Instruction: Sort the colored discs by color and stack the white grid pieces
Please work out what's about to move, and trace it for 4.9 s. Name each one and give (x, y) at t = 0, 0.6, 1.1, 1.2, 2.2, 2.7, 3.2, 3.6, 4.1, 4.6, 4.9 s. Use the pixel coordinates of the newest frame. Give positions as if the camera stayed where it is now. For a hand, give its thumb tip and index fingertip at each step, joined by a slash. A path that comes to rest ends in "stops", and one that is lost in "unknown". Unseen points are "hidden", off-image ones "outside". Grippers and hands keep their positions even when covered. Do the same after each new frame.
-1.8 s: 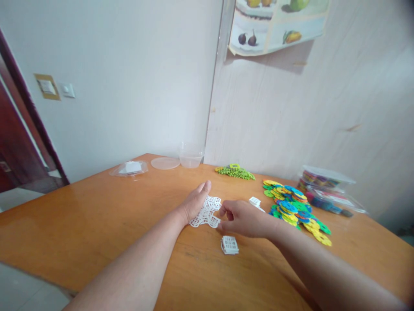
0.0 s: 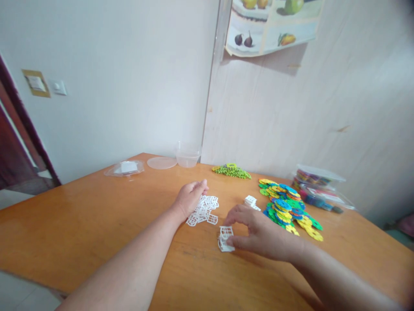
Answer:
white grid piece: (212, 219) (212, 219) (215, 217) (218, 216) (226, 238) stops
white grid piece: hidden hidden hidden hidden hidden hidden (217, 197) (231, 216) stops
left hand: (207, 181)/(208, 191) (201, 180)/(205, 189) (204, 181)/(208, 190) (205, 181)/(207, 190) (202, 180)/(208, 182) (200, 179)/(207, 185) (202, 181)/(208, 188) (204, 182)/(208, 189) (205, 183)/(204, 189) (200, 196)/(196, 197) (208, 207)/(206, 203)
right hand: (231, 242)/(226, 229) (219, 222)/(222, 219) (219, 220)/(222, 219) (223, 221)/(224, 217) (230, 207)/(225, 206) (214, 206)/(215, 204) (220, 196)/(219, 198) (236, 218)/(235, 224) (260, 249)/(261, 255) (257, 247)/(262, 253) (256, 246)/(261, 251)

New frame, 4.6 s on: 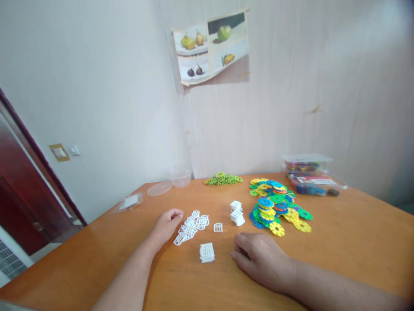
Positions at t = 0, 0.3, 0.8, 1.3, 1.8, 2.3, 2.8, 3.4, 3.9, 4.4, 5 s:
white grid piece: hidden hidden hidden (189, 217) (195, 213) (214, 225) (215, 219) (217, 225) stops
left hand: (185, 214)/(185, 216) (193, 223)/(194, 219) (196, 222)/(193, 219) (194, 222)/(191, 219) (198, 218)/(197, 214) (219, 231)/(219, 227) (218, 224)/(216, 220) (216, 222)/(215, 223) (216, 227)/(225, 228) (221, 225)/(216, 226) (195, 222)/(201, 216)

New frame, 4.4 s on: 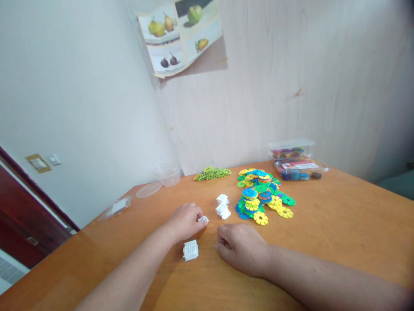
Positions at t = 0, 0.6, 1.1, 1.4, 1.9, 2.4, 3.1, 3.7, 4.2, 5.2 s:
white grid piece: hidden hidden hidden hidden hidden hidden hidden (185, 215) (193, 213) (203, 221)
left hand: (207, 221)/(203, 223) (182, 221)/(189, 214) (184, 222)/(190, 216) (188, 220)/(184, 218) (188, 222)/(185, 219) (186, 221)/(185, 218) (187, 217)/(185, 218) (187, 220)/(185, 217) (194, 217)/(191, 215) (193, 221)/(188, 219)

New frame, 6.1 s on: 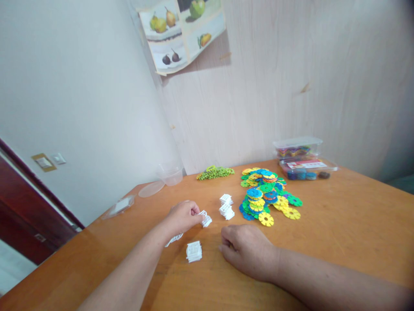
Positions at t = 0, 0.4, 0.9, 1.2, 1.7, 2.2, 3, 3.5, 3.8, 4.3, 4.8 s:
white grid piece: hidden hidden (194, 215) (194, 215) (195, 211) (201, 213) (206, 220) (206, 220) (206, 220) (206, 220) hidden
white grid piece: hidden hidden hidden hidden hidden hidden hidden (183, 211) (185, 211) (188, 210) (205, 217)
left hand: (204, 218)/(198, 218) (207, 225)/(202, 221) (193, 212)/(192, 210) (192, 215)/(189, 212) (196, 217)/(192, 214) (200, 212)/(199, 211) (197, 210)/(196, 210) (178, 210)/(173, 212) unknown

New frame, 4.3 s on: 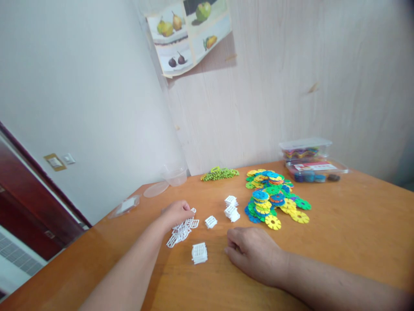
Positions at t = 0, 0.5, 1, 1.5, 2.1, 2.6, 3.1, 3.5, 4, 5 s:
white grid piece: (193, 211) (210, 218) (210, 220) (210, 220) (210, 220) hidden hidden hidden hidden hidden
white grid piece: hidden hidden hidden hidden (179, 222) (206, 216) (210, 218) stops
left hand: (194, 216)/(189, 215) (213, 223)/(207, 221) (188, 214)/(183, 215) (179, 225)/(182, 220) (177, 228)/(177, 219) (206, 225)/(207, 218) (211, 229)/(209, 223) (210, 229)/(211, 222) (210, 229)/(211, 222) (190, 202)/(187, 204)

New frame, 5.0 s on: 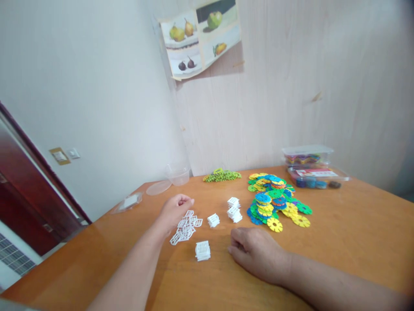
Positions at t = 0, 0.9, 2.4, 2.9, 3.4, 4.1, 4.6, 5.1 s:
white grid piece: hidden hidden (187, 212) (208, 218) (209, 222) stops
white grid piece: hidden hidden hidden hidden hidden (190, 221) (188, 215) (205, 213)
left hand: (195, 201)/(192, 203) (179, 207)/(177, 218) (183, 208)/(186, 216) (180, 204)/(180, 215) (178, 204)/(181, 214) (181, 209)/(181, 217) (184, 209)/(182, 217) (182, 206)/(183, 213)
right hand: (235, 249)/(240, 253) (200, 220)/(199, 218) (191, 215)/(189, 209) (216, 222)/(210, 216) (212, 222)/(207, 212) (193, 222)/(197, 224) (192, 212)/(192, 210) (207, 218)/(203, 212)

